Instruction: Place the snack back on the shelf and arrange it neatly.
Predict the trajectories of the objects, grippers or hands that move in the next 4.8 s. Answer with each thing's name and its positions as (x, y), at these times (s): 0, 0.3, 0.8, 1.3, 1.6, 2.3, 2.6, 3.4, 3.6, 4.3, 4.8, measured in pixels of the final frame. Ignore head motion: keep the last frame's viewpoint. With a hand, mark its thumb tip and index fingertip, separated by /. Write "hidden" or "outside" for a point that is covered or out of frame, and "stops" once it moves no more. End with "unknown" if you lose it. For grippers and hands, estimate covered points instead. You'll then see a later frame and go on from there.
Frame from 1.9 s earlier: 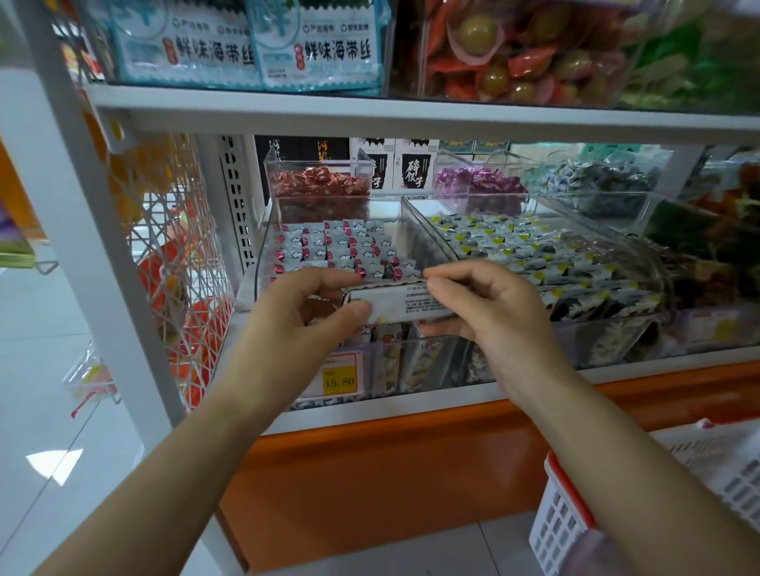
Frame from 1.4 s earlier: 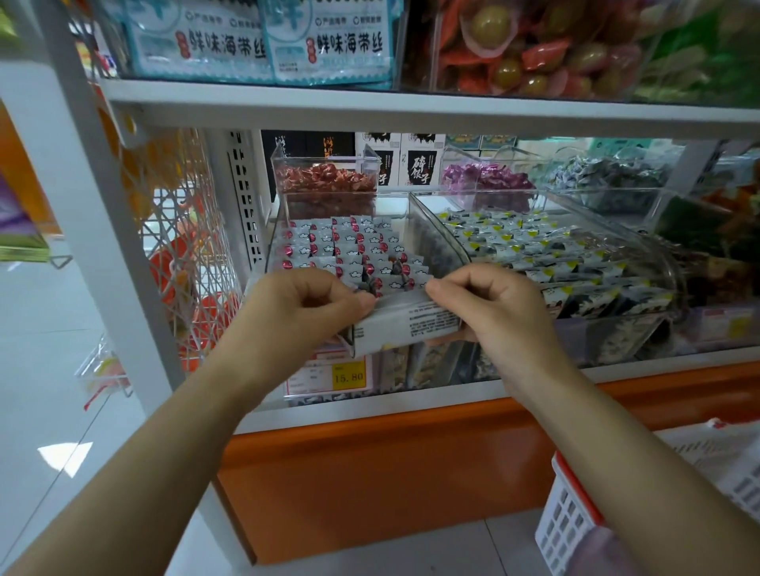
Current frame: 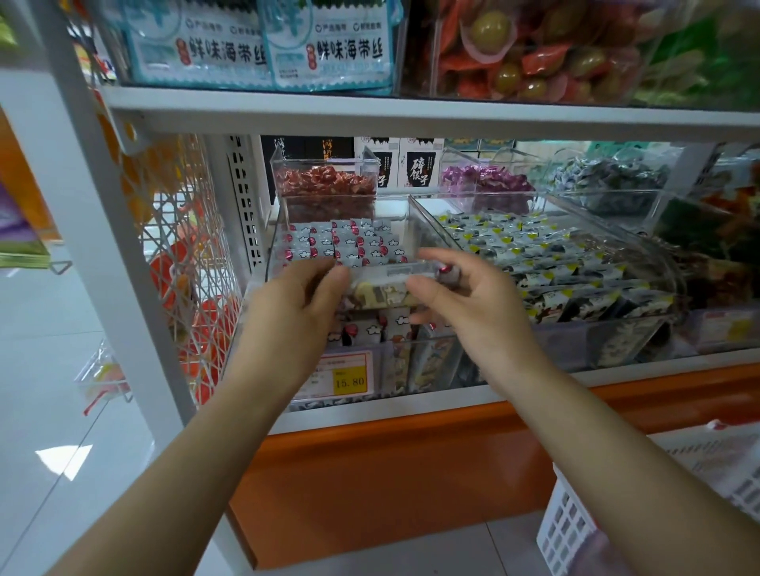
silver and yellow snack bar: (392, 286) (385, 219) (338, 217) hidden hidden hidden hidden hidden hidden hidden hidden
silver and yellow snack bar: hidden hidden hidden hidden hidden (389, 274) (385, 283) (397, 271) (398, 274) (403, 284) (414, 308)
left hand: (341, 262)/(344, 252) (365, 269)/(335, 246) (374, 286)/(340, 266) (373, 286)/(337, 260) (372, 285)/(336, 258) (338, 268)/(336, 251) (327, 268)/(341, 275) (344, 292)/(341, 261) (341, 279)/(349, 279) (370, 296)/(352, 267) (387, 301)/(384, 284)
right hand: (409, 282)/(413, 248) (388, 208)/(406, 199) (319, 217)/(330, 192) (322, 234)/(312, 244) (314, 243)/(314, 245) (443, 251)/(436, 252) (434, 299)/(429, 270) (446, 284)/(437, 261) (450, 283)/(448, 266) (441, 283)/(434, 256) (438, 274)/(428, 291)

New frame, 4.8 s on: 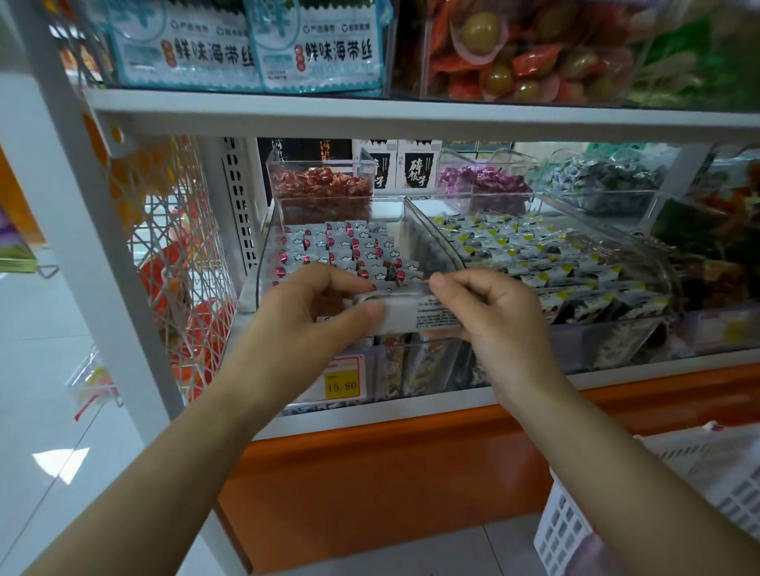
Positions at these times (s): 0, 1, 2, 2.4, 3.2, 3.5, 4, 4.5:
silver and yellow snack bar: (406, 311) (400, 329) (333, 210) hidden hidden hidden hidden hidden
silver and yellow snack bar: hidden hidden hidden hidden (327, 201) (390, 241) (397, 286) (400, 280)
left hand: (379, 305)/(376, 287) (369, 315)/(381, 290) (351, 283)/(329, 250) (347, 285)/(332, 252) (342, 279)/(330, 265) (346, 273)/(332, 235) (328, 275)/(351, 292) (340, 284)/(345, 292)
right hand: (431, 277)/(421, 294) (439, 297)/(428, 315) (329, 197)/(335, 193) (304, 242)/(313, 246) (332, 175)/(334, 178) (435, 219)/(429, 221) (452, 283)/(443, 274) (456, 286)/(453, 276)

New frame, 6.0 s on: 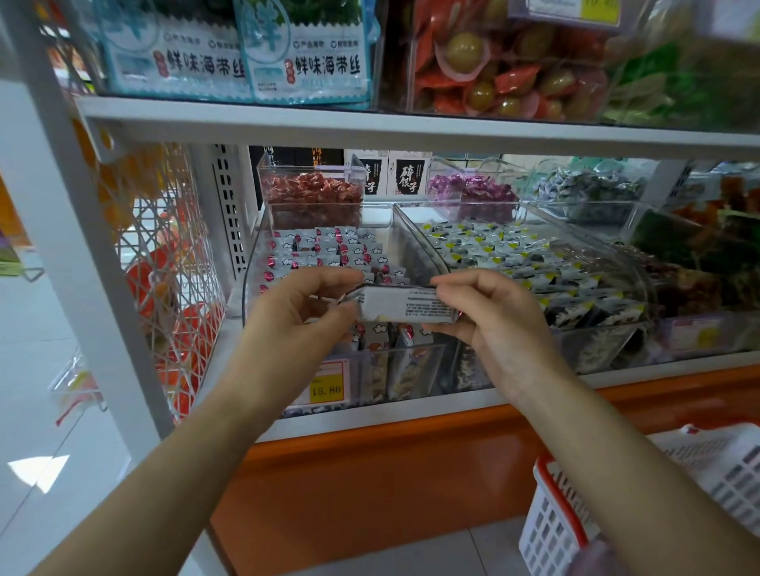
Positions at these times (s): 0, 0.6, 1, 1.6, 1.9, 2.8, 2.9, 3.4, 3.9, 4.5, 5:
silver and yellow snack bar: (401, 304) (392, 332) (391, 331) (397, 326) (396, 319) (319, 211) (313, 218) hidden hidden hidden hidden
silver and yellow snack bar: hidden hidden hidden hidden hidden hidden hidden hidden (310, 207) (384, 273) (381, 281)
left hand: (354, 300)/(369, 268) (345, 289)/(369, 316) (363, 303)/(364, 325) (370, 314)/(378, 291) (358, 296)/(373, 280) (310, 281)/(297, 253) (308, 280)/(298, 256) (306, 287)/(292, 281) (305, 289)/(293, 287) (337, 279)/(344, 297) (313, 278)/(334, 310)
right hand: (433, 290)/(429, 290) (421, 293)/(418, 302) (416, 297)/(416, 313) (426, 305)/(423, 311) (431, 306)/(423, 313) (324, 190)/(330, 191) (311, 201)/(316, 199) (306, 211)/(304, 212) (316, 181)/(320, 182) (442, 252)/(436, 258) (441, 284)/(434, 275)

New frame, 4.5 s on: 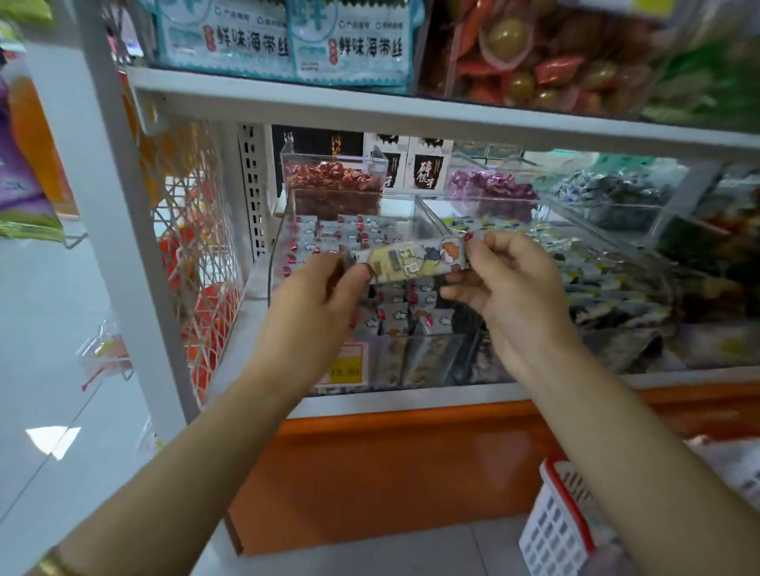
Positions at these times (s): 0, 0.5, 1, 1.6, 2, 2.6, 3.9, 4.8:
silver and yellow snack bar: (410, 259) (407, 266) (409, 281) (417, 303) (408, 309) (430, 204) (326, 204) hidden
left hand: (364, 262)/(369, 280) (340, 260)/(361, 291) (369, 287)/(370, 263) (387, 287)/(383, 283) (370, 274)/(363, 303) (377, 229)/(359, 227) (355, 264)/(325, 230) (358, 297)/(351, 261)
right hand: (469, 242)/(463, 247) (467, 273)/(459, 264) (451, 278)/(446, 263) (447, 277)/(439, 295) (441, 276)/(433, 292) (441, 199)/(455, 183) (324, 203)/(324, 193) (382, 286)/(371, 266)

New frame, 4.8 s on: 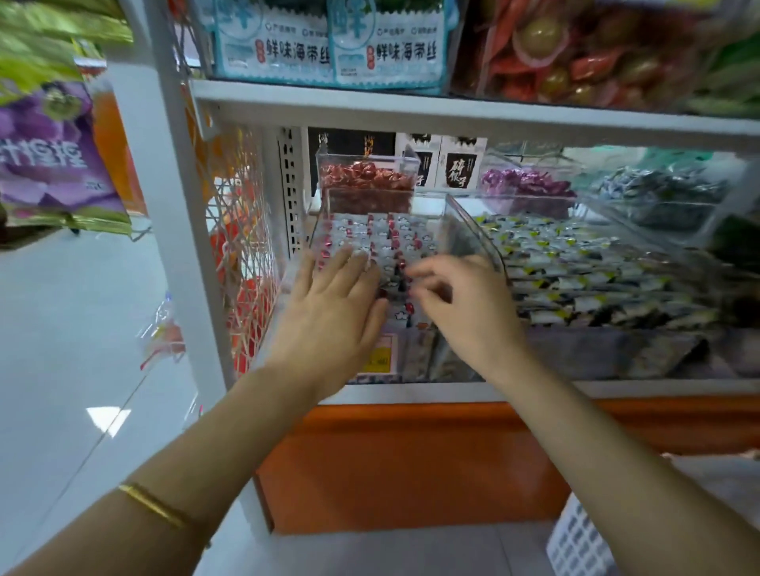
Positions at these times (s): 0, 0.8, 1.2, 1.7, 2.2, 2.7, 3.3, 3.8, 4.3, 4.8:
silver and yellow snack bar: hidden (433, 248) (427, 265) (444, 268) (434, 281) (437, 290) (434, 316) (423, 319) (443, 325) (420, 285)
left hand: (389, 291)/(383, 257) (392, 283)/(379, 239) (355, 248)/(381, 278) (382, 279)/(389, 302) (375, 273)/(392, 280) (400, 300)/(408, 257) (413, 301)/(398, 302) (398, 291)/(389, 307) (413, 322)/(423, 298) (377, 265)/(391, 266)
right hand: (412, 281)/(402, 262) (493, 214)/(484, 224) (484, 277)/(483, 264) (494, 275)/(493, 253) (483, 262)/(475, 266) (461, 285)/(457, 263) (452, 292)/(448, 293) (447, 294)/(443, 298) (476, 313)/(461, 322) (451, 296)/(441, 262)

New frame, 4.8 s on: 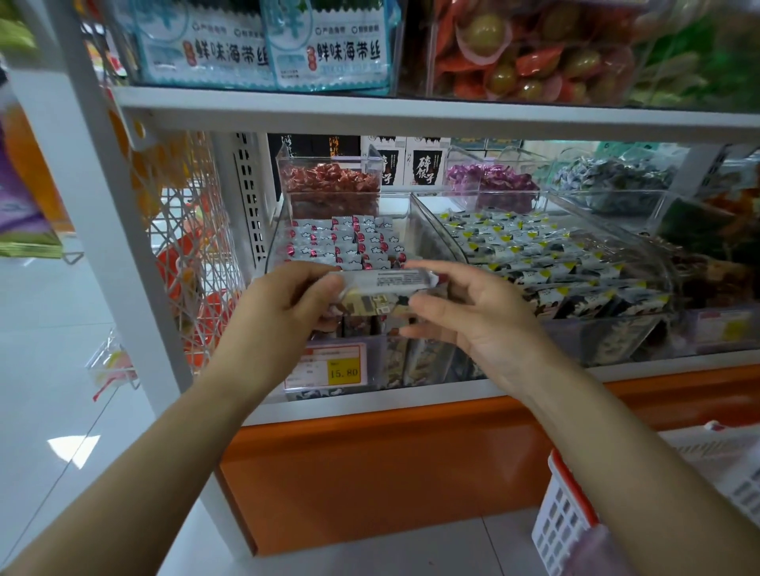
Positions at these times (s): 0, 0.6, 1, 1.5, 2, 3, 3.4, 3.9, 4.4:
silver and yellow snack bar: (382, 291) (382, 288) (354, 319) (357, 325) (357, 325) hidden hidden hidden hidden
silver and yellow snack bar: hidden hidden hidden (354, 299) (379, 259) (380, 263) (379, 265) (380, 274) (382, 294)
left hand: (337, 273)/(352, 274) (335, 322)/(327, 270) (343, 331)/(329, 274) (342, 323)/(331, 271) (322, 274)/(327, 242) (329, 283)/(331, 261) (330, 286)/(331, 262) (357, 288)/(341, 258) (358, 306)/(358, 255)
right hand: (414, 300)/(404, 265) (387, 263)/(392, 236) (338, 318)/(349, 309) (345, 286)/(346, 285) (414, 211)/(407, 221) (431, 275)/(433, 251) (433, 277)/(436, 253) (421, 271)/(419, 250) (408, 273)/(402, 278)

